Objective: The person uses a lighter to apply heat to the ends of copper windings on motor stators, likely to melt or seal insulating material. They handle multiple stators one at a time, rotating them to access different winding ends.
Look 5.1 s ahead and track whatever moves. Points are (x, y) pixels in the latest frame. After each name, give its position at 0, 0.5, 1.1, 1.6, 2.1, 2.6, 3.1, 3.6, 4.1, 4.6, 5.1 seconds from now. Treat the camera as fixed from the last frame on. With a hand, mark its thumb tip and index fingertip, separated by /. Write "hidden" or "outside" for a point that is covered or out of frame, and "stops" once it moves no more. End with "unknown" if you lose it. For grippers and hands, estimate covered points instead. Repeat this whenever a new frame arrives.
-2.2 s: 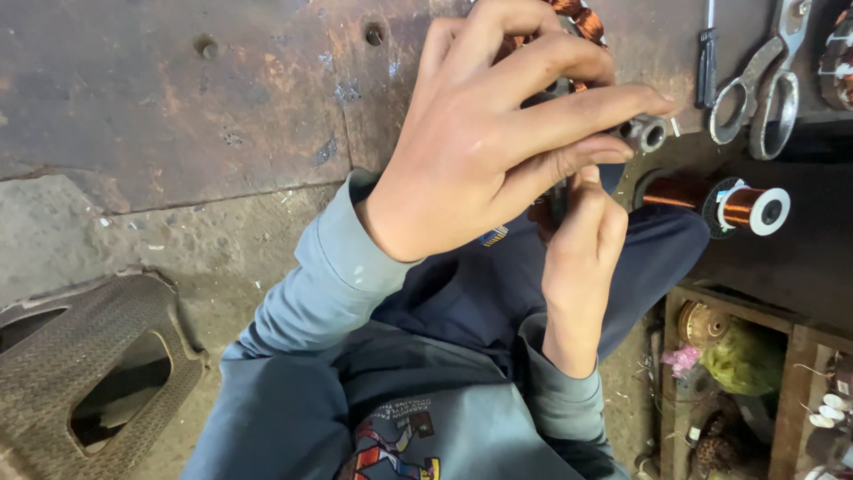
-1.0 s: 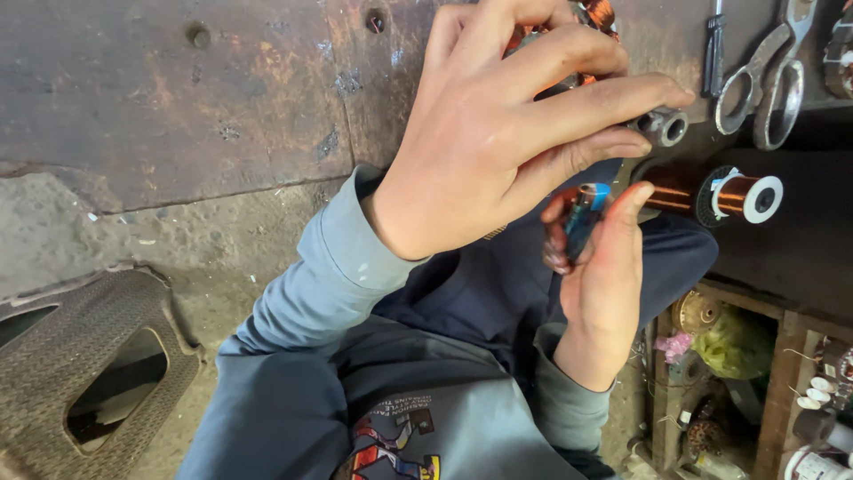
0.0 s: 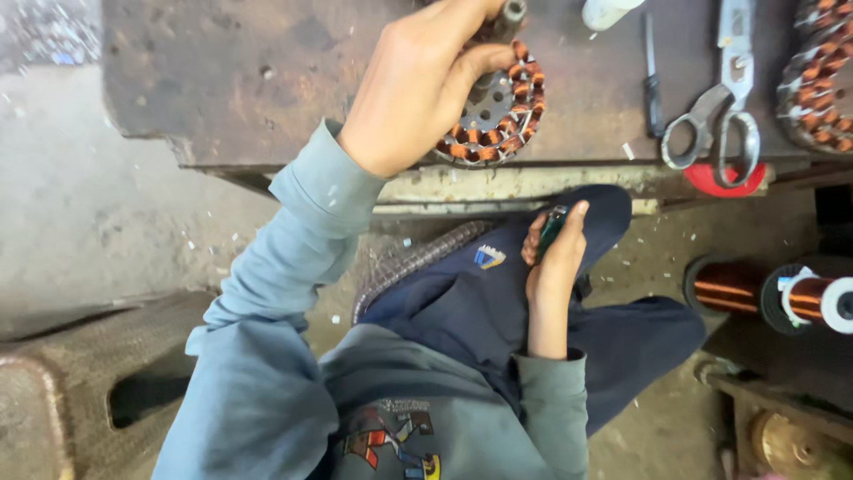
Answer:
teal lighter: (550, 231) (552, 227) (541, 166) (548, 147) (551, 142) (517, 217) (475, 238) (464, 240) (453, 236) (461, 230) (465, 230)
copper-wound stator with shaft: (480, 99) (542, 57) (526, 50) (520, 44) (524, 45) (525, 46) (495, 66) stops
copper-wound stator with shaft: hidden outside outside outside outside outside outside outside outside (280, 8) (335, 52)
left hand: (507, 53)/(499, 13) (581, 19)/outside (559, 42)/outside (555, 37)/outside (562, 38)/outside (562, 45)/(562, 5) (558, 46)/outside outside unknown
right hand: (587, 205)/(541, 226) (587, 204)/(541, 226) (560, 129)/(539, 173) (564, 124)/(546, 149) (571, 118)/(547, 139) (566, 181)/(505, 222) (506, 206)/(464, 238) (491, 203)/(453, 235) (479, 201)/(443, 230) (487, 194)/(452, 226) (484, 193)/(453, 223)

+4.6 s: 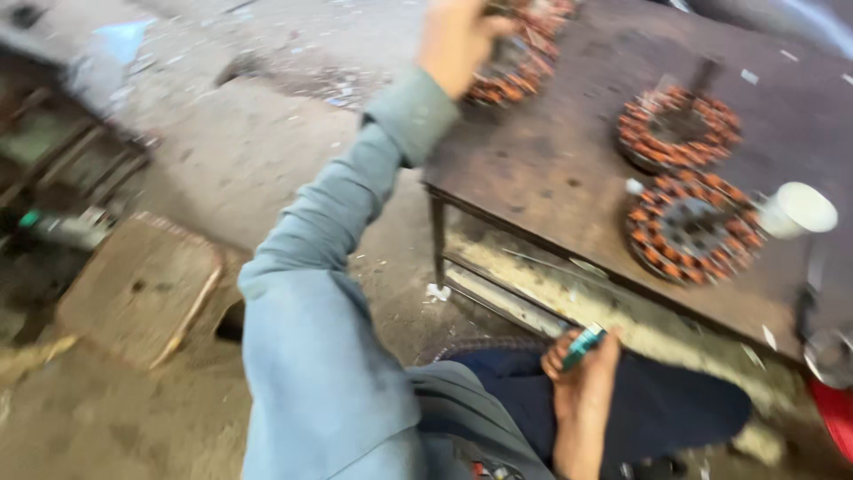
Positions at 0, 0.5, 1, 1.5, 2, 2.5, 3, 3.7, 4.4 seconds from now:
teal lighter: (581, 348) (584, 350) (595, 341) (605, 299) (600, 290) (608, 290) (610, 289) stops
copper-wound stator with shaft: (537, 126) (556, 169) (557, 174) (573, 204) (574, 206) (575, 200) (581, 202) (579, 198) (576, 195)
right hand: (622, 331)/(574, 340) (618, 329)/(575, 339) (635, 335)/(593, 332) (640, 268)/(590, 301) (632, 263)/(585, 299) (640, 267)/(596, 296) (637, 269)/(600, 295) (644, 269)/(606, 294) (638, 272)/(606, 298)

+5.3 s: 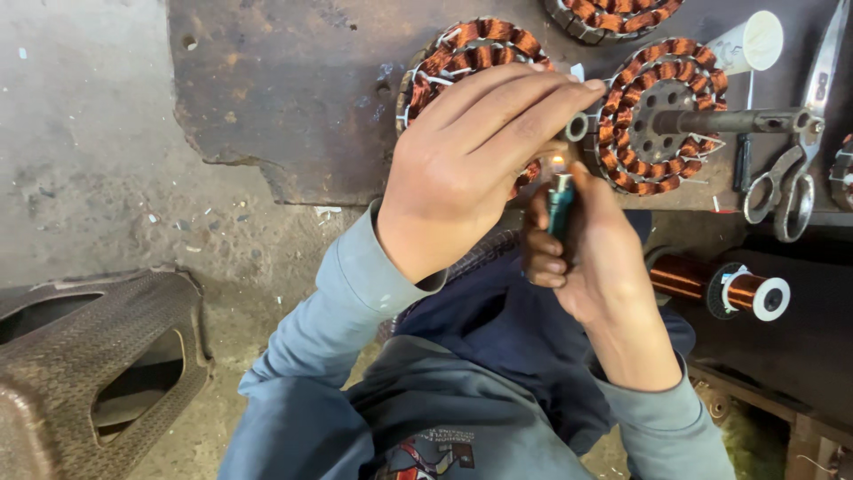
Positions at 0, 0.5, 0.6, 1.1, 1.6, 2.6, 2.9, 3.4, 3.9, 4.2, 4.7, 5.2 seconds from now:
teal lighter: (558, 209) (583, 261) (578, 263) (568, 262) (550, 267) (490, 262) (492, 263) (493, 263) (491, 264) stops
copper-wound stator with shaft: (482, 112) (505, 111) (517, 110) (536, 115) (540, 123) (571, 148) (571, 148) (512, 115) (512, 123) (511, 116) (511, 116) (502, 108)
left hand: (546, 140)/(575, 87) (551, 124)/(581, 69) (540, 119)/(574, 72) (524, 92)/(556, 46) (545, 109)/(556, 60) (492, 234)/(520, 222) (546, 128)/(530, 58) (510, 60)/(511, 23) (494, 109)/(492, 62) (546, 201)/(564, 161) (527, 161)/(521, 150) (506, 155)/(520, 112)
right hand: (584, 162)/(549, 222) (625, 227)/(567, 274) (617, 230)/(562, 275) (608, 228)/(555, 271) (589, 231)/(537, 271) (514, 231)/(480, 264) (516, 234)/(481, 264) (514, 234)/(481, 264) (513, 232)/(480, 262) stops

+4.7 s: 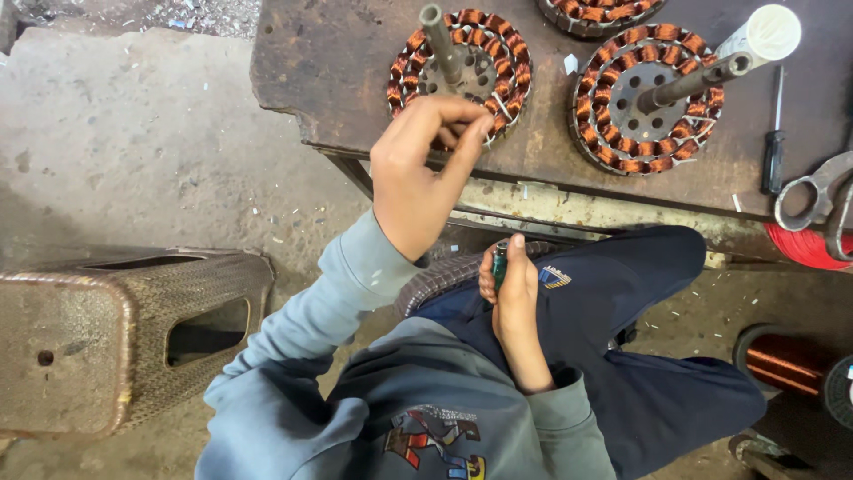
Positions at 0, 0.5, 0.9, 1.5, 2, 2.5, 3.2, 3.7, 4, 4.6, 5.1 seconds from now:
teal lighter: (498, 267) (497, 266) (497, 267) (495, 263) (494, 259) (493, 258) (526, 194) (520, 187) (528, 202) (528, 194) (526, 189)
copper-wound stator with shaft: (458, 79) (460, 78) (464, 87) (471, 87) (473, 74) (477, 77) (444, 84) (431, 79) (430, 81) stops
left hand: (485, 123)/(478, 112) (470, 119)/(474, 81) (479, 126)/(493, 89) (508, 130)/(534, 83) (517, 114)/(534, 97) (510, 93)/(554, 70) (446, 78)/(448, 53) (450, 96)/(450, 65) (453, 101)/(453, 69) stops
right hand: (520, 237)/(491, 265) (520, 236)/(489, 265) (519, 237)/(488, 266) (515, 236)/(485, 264) (512, 234)/(483, 262) (511, 234)/(482, 263) (548, 167)/(542, 213) (531, 171)/(529, 187) (538, 192)/(533, 190) (541, 167)/(529, 191) (540, 161)/(522, 198)

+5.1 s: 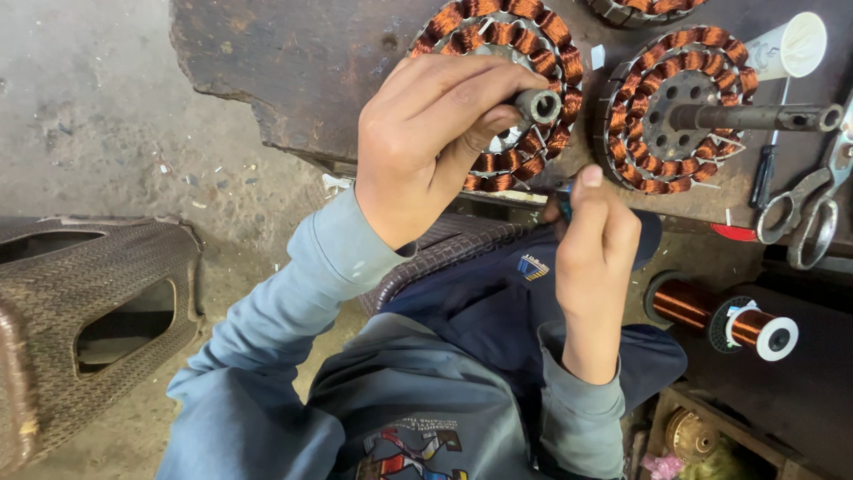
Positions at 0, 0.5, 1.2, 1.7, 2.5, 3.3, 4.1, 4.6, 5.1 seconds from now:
teal lighter: (562, 204) (544, 209) (548, 208) (549, 207) (606, 191) (582, 189) (575, 197) (577, 197) (588, 206)
copper-wound stator with shaft: (492, 95) (495, 93) (486, 98) (489, 100) (489, 93) (478, 84) (482, 87) stops
left hand: (518, 117)/(525, 76) (523, 121)/(528, 75) (522, 124)/(525, 80) (524, 125)/(530, 80) (525, 132)/(531, 83) (525, 137)/(530, 84) (526, 140)/(530, 83) (525, 139)/(529, 86) (521, 146)/(536, 91)
right hand: (587, 175)/(555, 212) (565, 193)/(561, 223) (559, 210)/(563, 198) (589, 183)/(544, 219) (636, 167)/(616, 187) (590, 184)/(595, 170) (591, 193)/(608, 167) (610, 181)/(605, 174) (618, 195)/(612, 180)

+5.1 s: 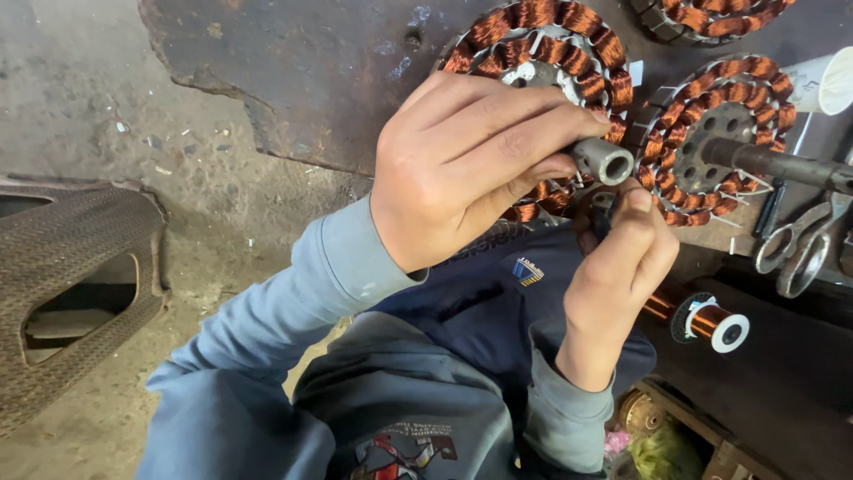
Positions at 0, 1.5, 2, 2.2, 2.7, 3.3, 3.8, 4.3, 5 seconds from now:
teal lighter: (601, 219) (599, 244) (589, 238) (590, 235) (546, 261) (570, 265) (583, 273) (631, 286) (670, 310)
copper-wound stator with shaft: (530, 111) (541, 112) (545, 111) (543, 111) (548, 121) (545, 100) (509, 70) outside outside
left hand: (558, 170)/(589, 116) (564, 169)/(602, 114) (563, 168)/(599, 116) (563, 168)/(596, 116) (565, 158)/(599, 103) (617, 64)/outside (551, 55)/outside (833, 304)/outside outside
right hand: (636, 212)/(627, 193) (646, 218)/(593, 229) (634, 220)/(612, 208) (631, 219)/(612, 208) (606, 236)/(530, 267) (629, 232)/(552, 261) (642, 243)/(562, 268) (680, 270)/(609, 283) (721, 298)/(655, 304)

